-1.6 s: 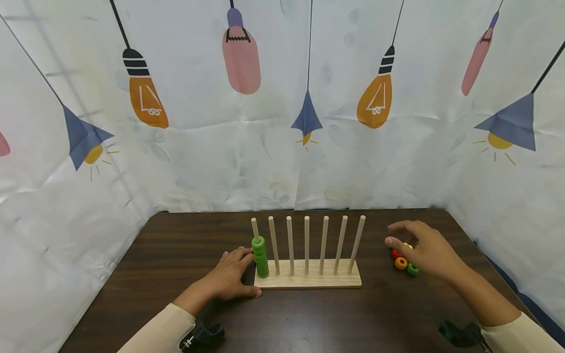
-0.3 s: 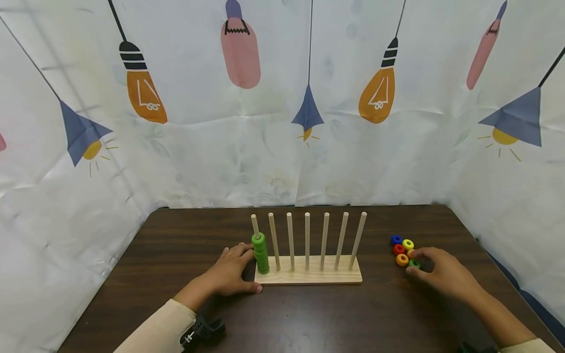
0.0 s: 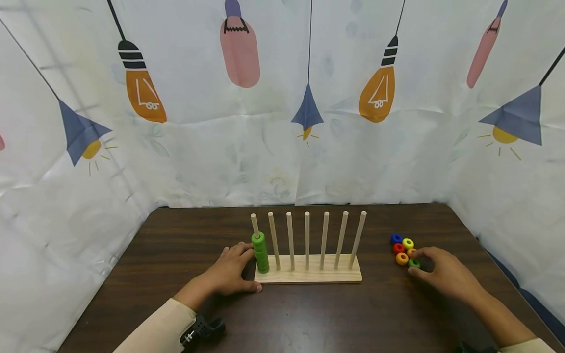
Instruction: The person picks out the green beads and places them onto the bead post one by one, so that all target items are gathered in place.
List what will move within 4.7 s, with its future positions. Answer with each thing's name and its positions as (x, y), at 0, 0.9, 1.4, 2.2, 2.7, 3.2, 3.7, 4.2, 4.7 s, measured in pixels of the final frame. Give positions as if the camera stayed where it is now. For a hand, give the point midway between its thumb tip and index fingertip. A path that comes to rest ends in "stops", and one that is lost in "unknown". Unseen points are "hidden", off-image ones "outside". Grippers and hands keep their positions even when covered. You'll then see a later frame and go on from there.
green wooden bead: (414, 263) (414, 263) (415, 245) (405, 224) (396, 218) (389, 211) (382, 206) (374, 201) (367, 198)
right hand: (398, 267) (403, 269) (404, 249) (395, 230) (385, 223) (379, 216) (371, 210) (364, 205) (355, 202)

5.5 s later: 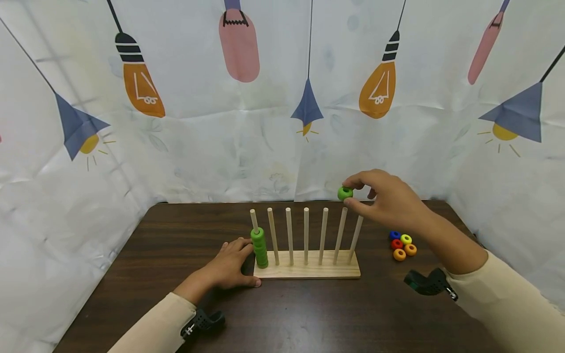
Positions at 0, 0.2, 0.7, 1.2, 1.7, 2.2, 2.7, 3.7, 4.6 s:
green wooden bead: (345, 193) (339, 194) (327, 196) (315, 197) (305, 198) (297, 200) (288, 202) (270, 202) (255, 208)
right hand: (334, 198) (327, 198) (314, 200) (303, 202) (293, 203) (284, 204) (275, 205) (256, 207) (240, 211)

